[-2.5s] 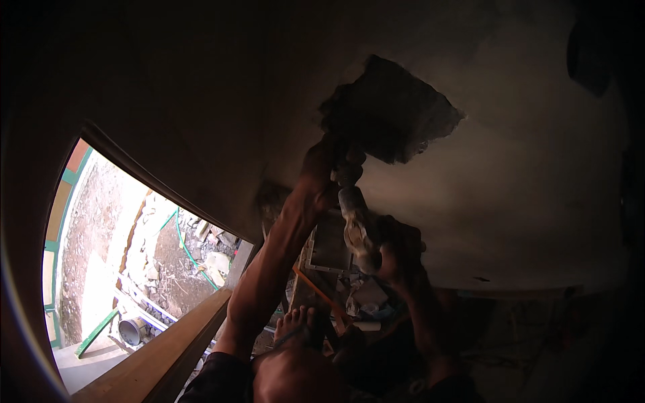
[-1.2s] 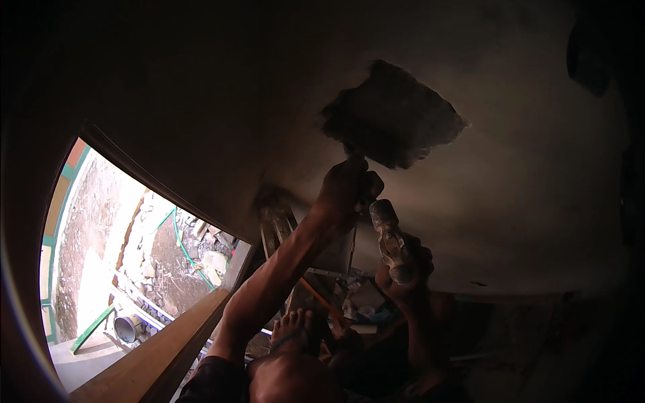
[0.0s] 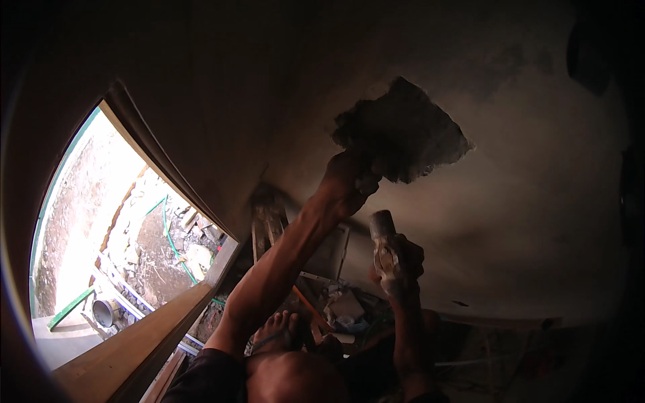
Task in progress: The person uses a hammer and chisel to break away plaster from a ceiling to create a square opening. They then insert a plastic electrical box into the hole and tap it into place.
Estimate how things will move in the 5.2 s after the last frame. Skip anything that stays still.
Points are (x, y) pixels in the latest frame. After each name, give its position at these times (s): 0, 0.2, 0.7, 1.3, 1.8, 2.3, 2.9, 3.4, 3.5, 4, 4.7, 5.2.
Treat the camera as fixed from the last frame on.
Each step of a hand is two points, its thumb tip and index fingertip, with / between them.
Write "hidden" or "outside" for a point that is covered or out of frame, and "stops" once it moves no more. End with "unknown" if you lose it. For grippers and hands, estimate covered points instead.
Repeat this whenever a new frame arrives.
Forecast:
ball-peen hammer with wooden handle: (386, 256) (376, 250) (370, 217) (384, 224) (367, 231) (355, 260) (367, 226) (354, 252) (360, 203) (357, 223) (405, 289) (399, 291)
steel chisel: (368, 178) (358, 180) (357, 170) (343, 170) (344, 165) (340, 165) (347, 169) (344, 165) (351, 162) (350, 159) (375, 214) (375, 210)
left hand: (363, 144)/(373, 151) (362, 144)/(374, 151) (364, 143)/(376, 144) (346, 149)/(357, 151) (338, 139)/(349, 146) (338, 140)/(352, 134) (343, 147)/(360, 145) (338, 134)/(353, 143) (339, 131)/(353, 141) (342, 130)/(357, 136) (374, 196)/(388, 211) (374, 188)/(389, 205)
right hand: (375, 244)/(380, 229) (365, 247)/(378, 235) (366, 235)/(377, 228) (376, 236)/(380, 228) (362, 242)/(371, 229) (358, 250)/(367, 236) (367, 242)/(376, 225) (357, 237)/(366, 227) (358, 224)/(370, 218) (366, 213)/(374, 214) (390, 305)/(403, 287) (371, 313)/(396, 287)

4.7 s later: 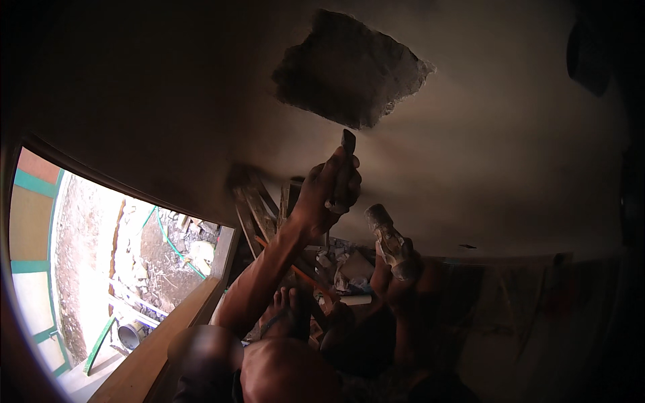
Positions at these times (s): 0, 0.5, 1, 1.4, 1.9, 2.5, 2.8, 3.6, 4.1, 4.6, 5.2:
ball-peen hammer with wooden handle: (391, 243) (386, 245) (366, 251) (350, 283) (355, 240) (372, 246) (379, 265) (357, 200) (365, 221) (346, 217) (357, 190)
steel chisel: (343, 169) (341, 165) (339, 167) (352, 167) (350, 162) (354, 159) (358, 158) (350, 139) (338, 143) (341, 144) (344, 137)
left hand: (337, 151)/(356, 164) (335, 143)/(355, 157) (339, 141)/(359, 155) (346, 137)/(363, 153) (346, 133)/(361, 148) (350, 129)/(363, 149) (354, 123)/(358, 147) (345, 114)/(359, 128) (336, 112)/(354, 126) (336, 116)/(352, 120) (341, 110)/(354, 124)
right hand: (379, 262)/(388, 241) (361, 274)/(381, 242) (354, 271)/(369, 249) (358, 266)/(368, 261) (366, 245)/(373, 241) (368, 264)/(380, 242) (373, 261)/(385, 247) (363, 224)/(375, 214) (364, 243)/(373, 220) (348, 231)/(364, 225) (362, 207)/(376, 203)

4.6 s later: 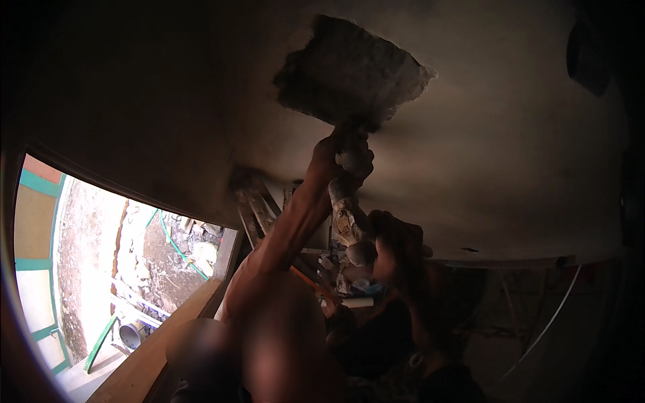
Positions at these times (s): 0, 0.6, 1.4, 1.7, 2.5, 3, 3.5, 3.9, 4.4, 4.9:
ball-peen hammer with wooden handle: (352, 224) (364, 197) (366, 201) (371, 200) (393, 205) (386, 196) (372, 199) (377, 200) (383, 231) (378, 206)
steel chisel: (349, 151) (352, 144) (362, 137) (361, 136) (357, 154) (346, 135) (339, 128) (372, 142) (374, 145) (362, 145)
left hand: (345, 124)/(360, 127) (349, 117)/(362, 131) (351, 115)/(369, 120) (346, 113)/(366, 118) (365, 140)/(365, 128) (367, 129)/(370, 121) (369, 112)/(373, 118) (375, 120)/(370, 126) (377, 116)/(377, 122) (375, 129)/(371, 124)
right hand: (353, 237)/(369, 233) (368, 213)/(382, 210) (370, 209)/(383, 204) (373, 206)/(384, 202) (390, 226)/(397, 215) (387, 214)/(391, 211) (382, 217)/(386, 212) (368, 219)/(373, 207) (371, 213)/(383, 210) (374, 218)/(381, 205)

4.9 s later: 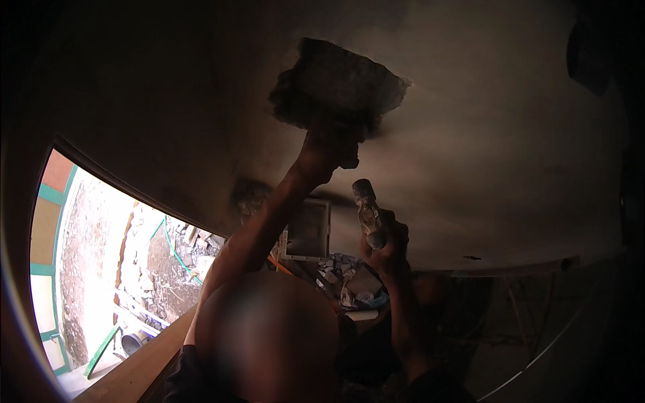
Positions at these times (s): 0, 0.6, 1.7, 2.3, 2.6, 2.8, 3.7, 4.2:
ball-peen hammer with wooden handle: (370, 216) (393, 230) (430, 208) (436, 98) (418, 46) (407, 41) (405, 82) (404, 73)
steel chisel: (351, 155) (336, 163) (346, 122) (361, 103) (370, 101) (367, 102) (374, 90) (375, 95)
left hand: (363, 138)/(359, 133) (347, 135)/(350, 137) (355, 116)/(354, 108) (371, 110)/(372, 108) (376, 115)/(377, 112) (380, 117)/(367, 106) (373, 110)/(378, 103) (379, 112)/(373, 102)
right hand: (366, 228)/(372, 215) (384, 246)/(388, 232) (416, 227)/(415, 223) (441, 131)/(438, 126) (420, 82)/(424, 76) (419, 70)/(423, 68) (411, 110)/(423, 111) (418, 102)/(422, 99)

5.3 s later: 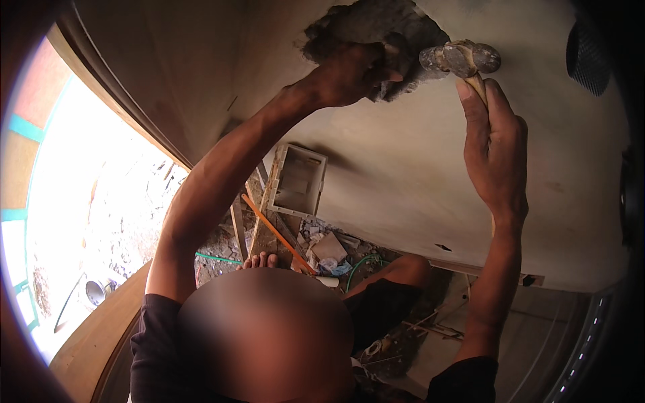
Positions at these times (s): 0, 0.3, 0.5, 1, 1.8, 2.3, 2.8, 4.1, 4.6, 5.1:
ball-peen hammer with wooden handle: (465, 64) (460, 18) (448, 14) (444, 11) (444, 45) (466, 60) (500, 135) outside (413, 24) (513, 168)
steel chisel: (392, 51) (385, 47) (394, 50) (396, 56) (400, 62) (402, 72) (383, 53) (387, 53) (390, 60) (376, 41)
left hand: (396, 78)/(380, 70) (394, 74)/(387, 63) (396, 78)/(387, 69) (393, 82)/(381, 77) (402, 86)/(389, 81) (393, 86)/(393, 80) (386, 72)/(388, 69) (393, 75)/(387, 72) (390, 80)/(387, 74) (382, 66)/(380, 64)
right hand: (465, 89)/(469, 103) (469, 45)/(462, 46) (454, 38)/(452, 28) (455, 36)/(455, 38) (456, 59)/(457, 54) (461, 81)/(462, 84) (490, 153)/(475, 145) (431, 9)/(432, 10) (436, 46)/(444, 47) (509, 187)/(504, 174)

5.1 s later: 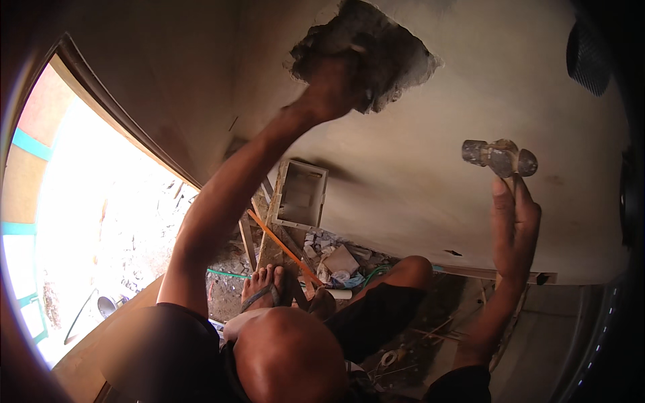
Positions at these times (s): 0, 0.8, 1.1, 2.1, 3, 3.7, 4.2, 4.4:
ball-peen hammer with wooden handle: (503, 162) (449, 212) (413, 213) (293, 153) (298, 136) (382, 129) (373, 112) (364, 146)
steel chisel: (360, 53) (309, 92) (290, 108) (284, 101) (280, 101) (336, 72) (335, 58) (333, 57)
left hand: (368, 77)/(366, 75) (316, 94)/(330, 75) (300, 112)/(312, 90) (286, 113)/(304, 88) (285, 93)/(294, 75) (344, 53)/(355, 26) (347, 50)/(357, 22) (340, 47)/(351, 20)
right hand: (500, 182)/(495, 170) (442, 226)/(439, 224) (414, 224)/(410, 231) (296, 178)/(313, 170) (303, 150)/(319, 146) (360, 142)/(366, 129) (349, 129)/(355, 116) (329, 137)/(350, 133)

